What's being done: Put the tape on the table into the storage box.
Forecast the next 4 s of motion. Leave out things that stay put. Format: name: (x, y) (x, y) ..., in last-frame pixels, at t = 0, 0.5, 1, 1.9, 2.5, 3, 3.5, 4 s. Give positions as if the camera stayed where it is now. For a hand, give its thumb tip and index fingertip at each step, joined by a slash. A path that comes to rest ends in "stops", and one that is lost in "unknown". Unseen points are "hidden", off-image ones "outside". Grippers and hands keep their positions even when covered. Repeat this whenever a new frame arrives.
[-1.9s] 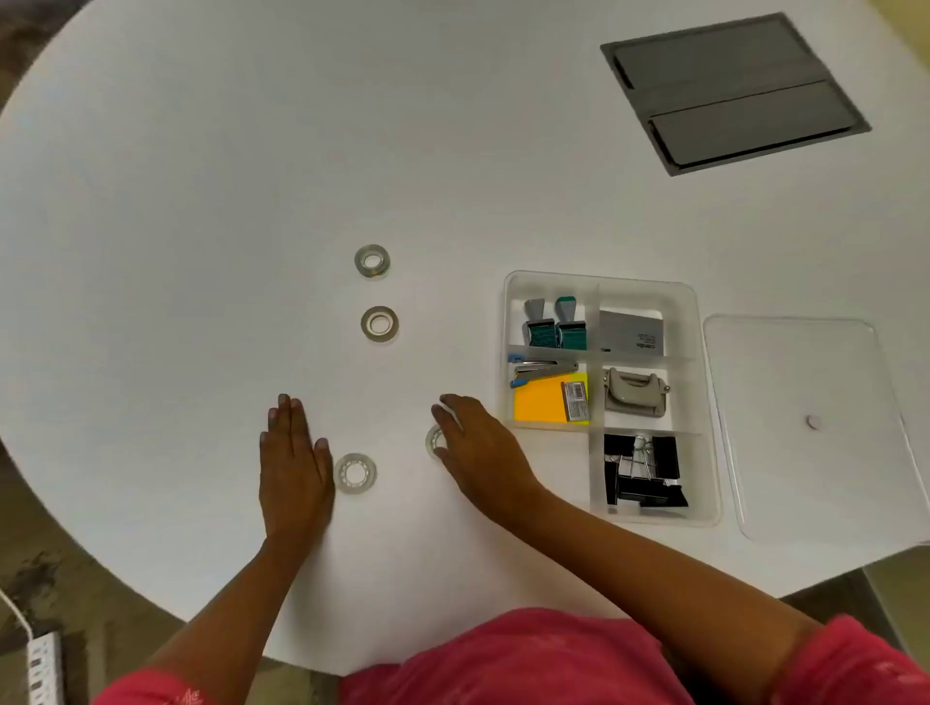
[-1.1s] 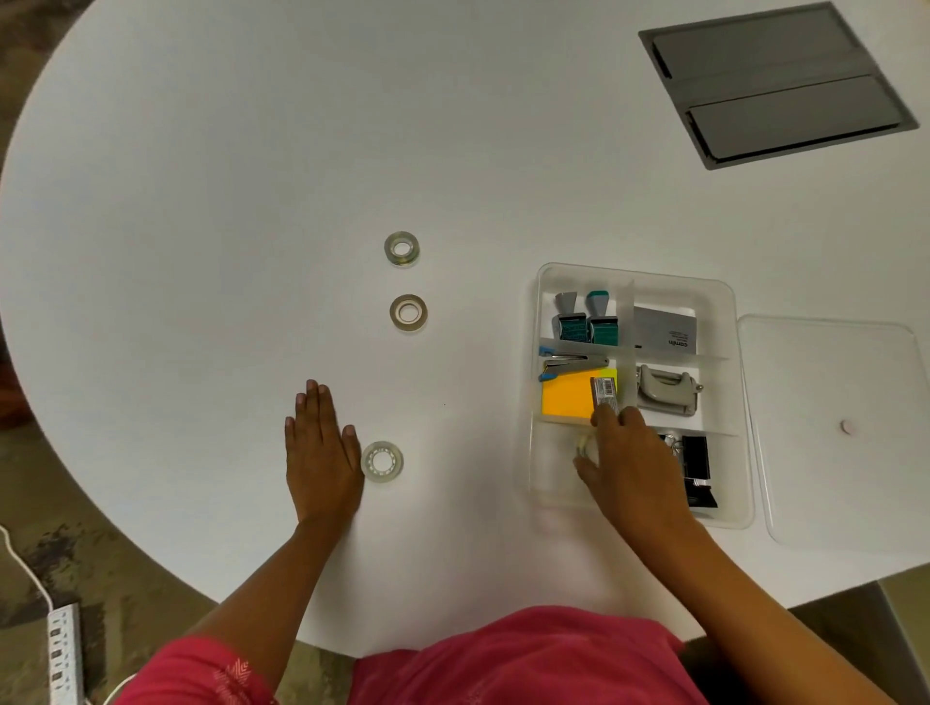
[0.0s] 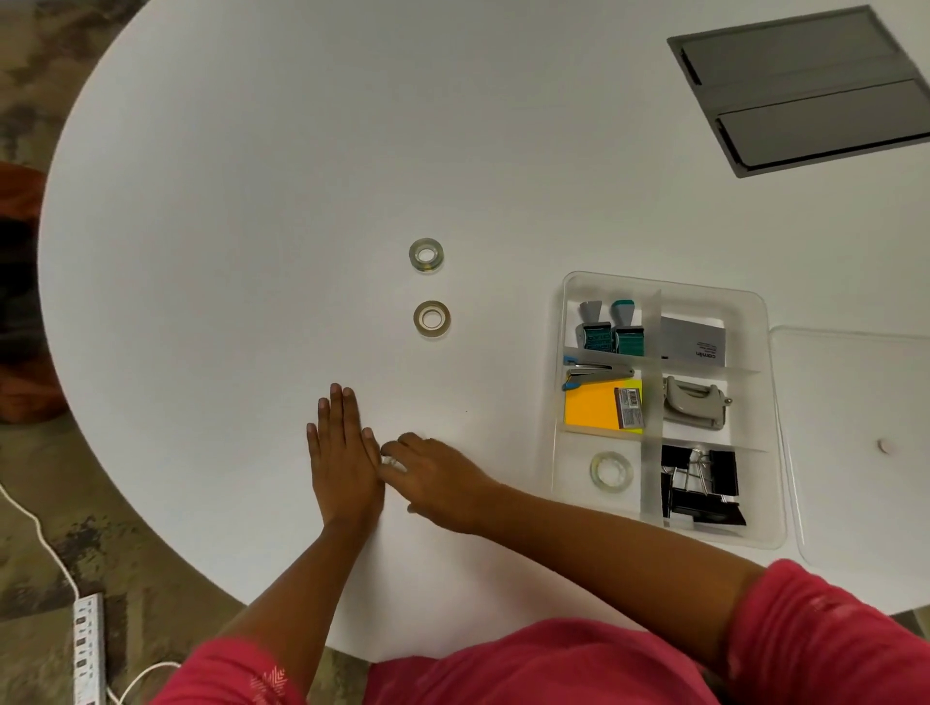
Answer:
clear tape roll: (395, 464) (514, 436) (583, 454) hidden hidden (575, 454) stops
tan tape roll: (432, 318) (432, 318) (432, 318) (425, 315) (574, 448) (601, 471) stops
right hand: (419, 499)/(386, 450) (501, 460)/(509, 406) (568, 474)/(592, 436) (445, 345)/(414, 304) (565, 466)/(560, 417) (612, 502)/(606, 458) (508, 343)/(483, 316) (430, 274)/(401, 255)

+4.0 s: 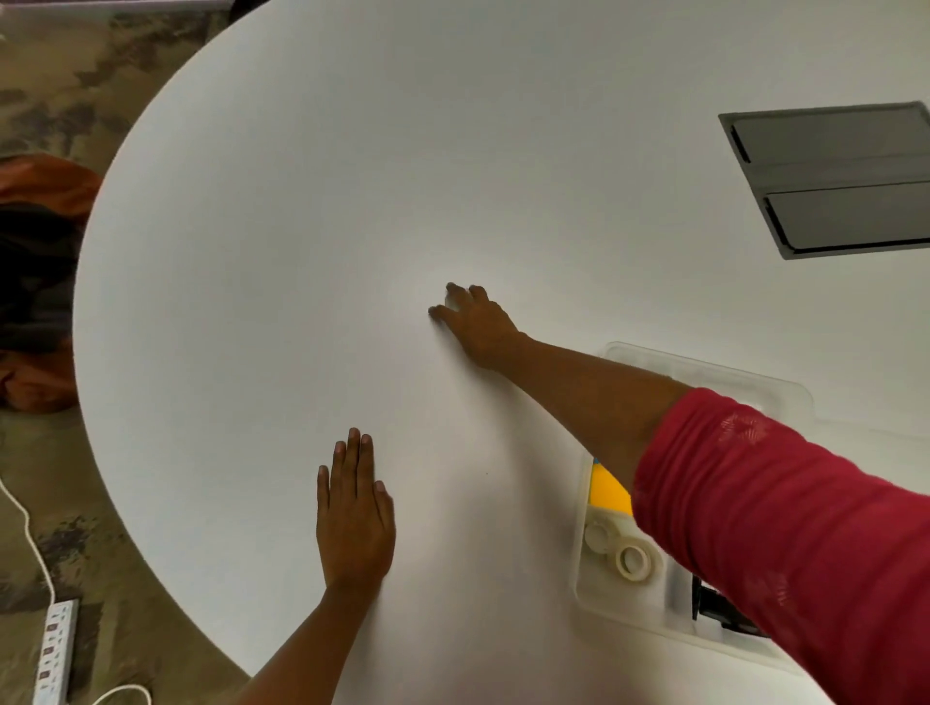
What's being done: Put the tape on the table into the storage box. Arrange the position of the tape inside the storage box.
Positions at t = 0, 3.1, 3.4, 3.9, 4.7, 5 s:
tan tape roll: (634, 560) (634, 560) hidden hidden (655, 602) hidden
greenish clear tape roll: (453, 304) (613, 607) stops
left hand: (372, 485)/(358, 442) (580, 568)/(569, 589) (581, 564)/(568, 590) (576, 562)/(572, 600) (575, 561)/(570, 581) (575, 558)/(569, 578)

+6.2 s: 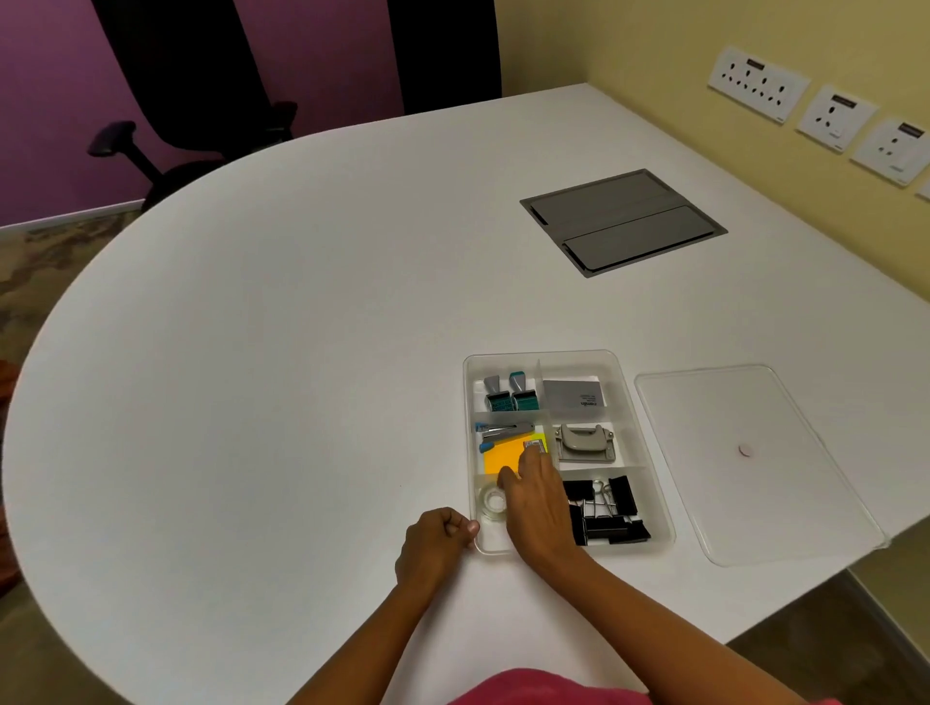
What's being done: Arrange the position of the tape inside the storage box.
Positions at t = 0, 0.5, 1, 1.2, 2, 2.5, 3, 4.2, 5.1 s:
greenish clear tape roll: (494, 501) (500, 520) (505, 529) (494, 536) (495, 538) (501, 533) (507, 530) stops
right hand: (527, 520)/(520, 505) (525, 554)/(526, 543) (530, 535)/(517, 519) (512, 515)/(483, 506) (508, 521)/(493, 516) (513, 514)/(501, 510) (555, 554)/(544, 525) (539, 508)/(510, 490) (552, 508)/(544, 505)

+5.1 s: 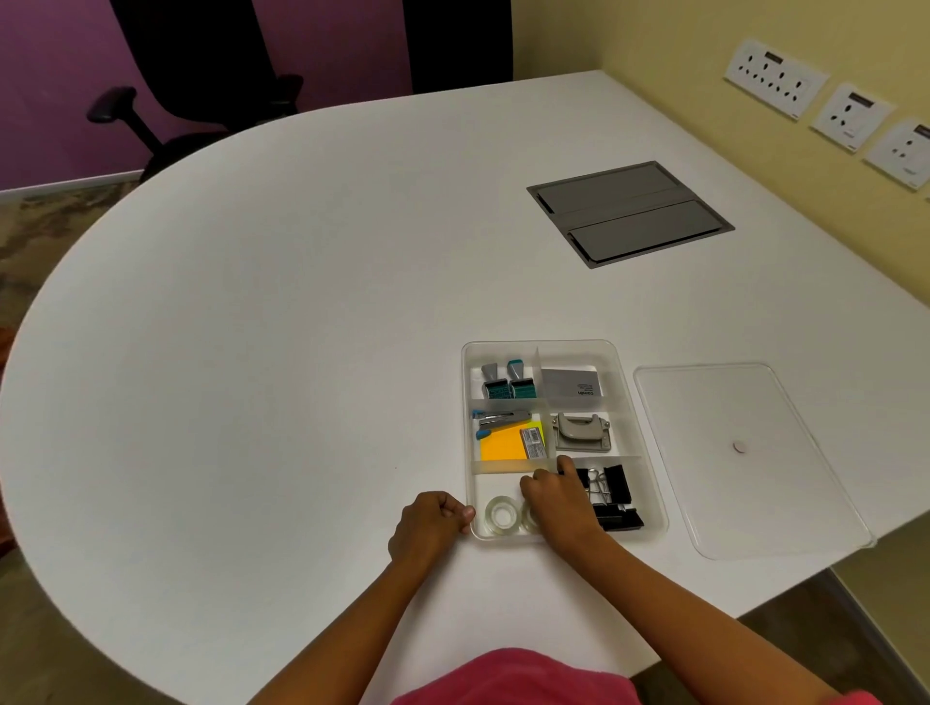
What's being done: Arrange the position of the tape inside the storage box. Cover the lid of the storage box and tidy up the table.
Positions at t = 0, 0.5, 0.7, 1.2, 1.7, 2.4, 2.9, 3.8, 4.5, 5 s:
clear plastic box lid: (740, 446) (740, 446) (740, 446) (740, 446) (740, 446) (746, 453) (708, 364) (594, 421) (552, 435) (555, 430)
left hand: (470, 505)/(466, 519) (470, 505)/(466, 519) (471, 507)/(466, 520) (472, 506)/(466, 520) (469, 505)/(465, 518) (469, 507)/(465, 523) (471, 507)/(467, 525) (449, 515)/(469, 530) (488, 531)/(472, 526) (478, 517)/(472, 529)
right hand: (546, 496)/(538, 493) (527, 494)/(509, 476) (506, 501)/(484, 494) (522, 509)/(482, 489) (663, 523)/(653, 500) (699, 550)/(701, 546) (740, 470)/(738, 472) (673, 522)/(684, 533) (664, 512)/(669, 516) (656, 509)/(664, 518)

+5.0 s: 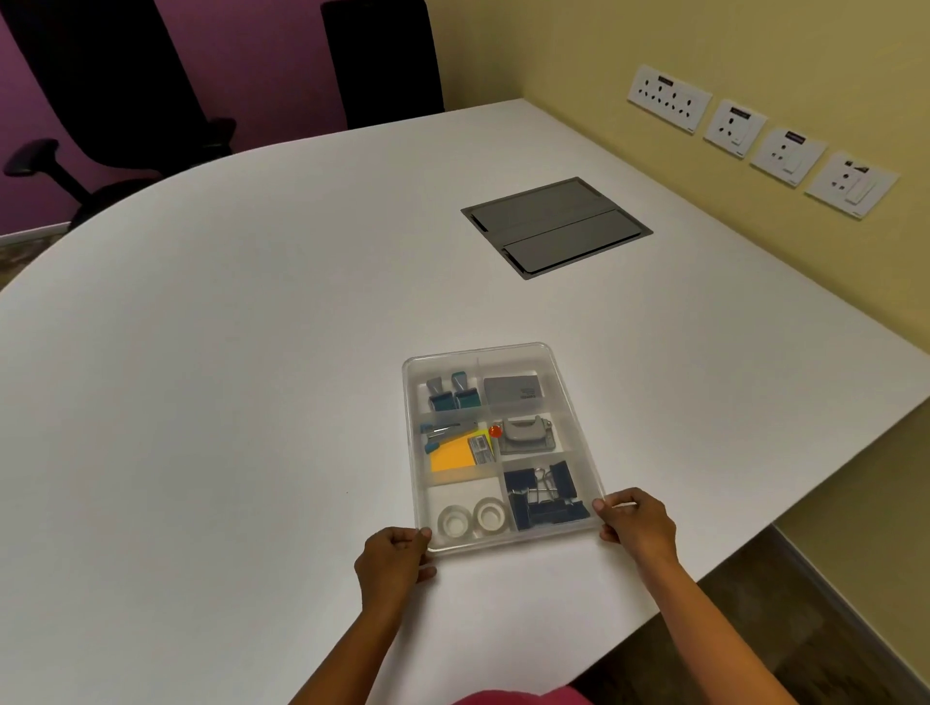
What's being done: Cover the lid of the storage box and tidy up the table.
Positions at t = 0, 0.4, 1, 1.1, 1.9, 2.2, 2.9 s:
left hand: (427, 529)/(423, 542) (418, 532)/(425, 546) (416, 438)/(412, 448) (417, 412)/(411, 425) (417, 344)/(416, 368) (435, 379)/(407, 363) (441, 432)/(414, 401)
right hand: (596, 498)/(605, 505) (597, 509)/(598, 517) (565, 429)/(577, 440) (559, 403)/(570, 415) (536, 340)/(544, 354) (545, 368)/(558, 356) (543, 416)/(565, 383)

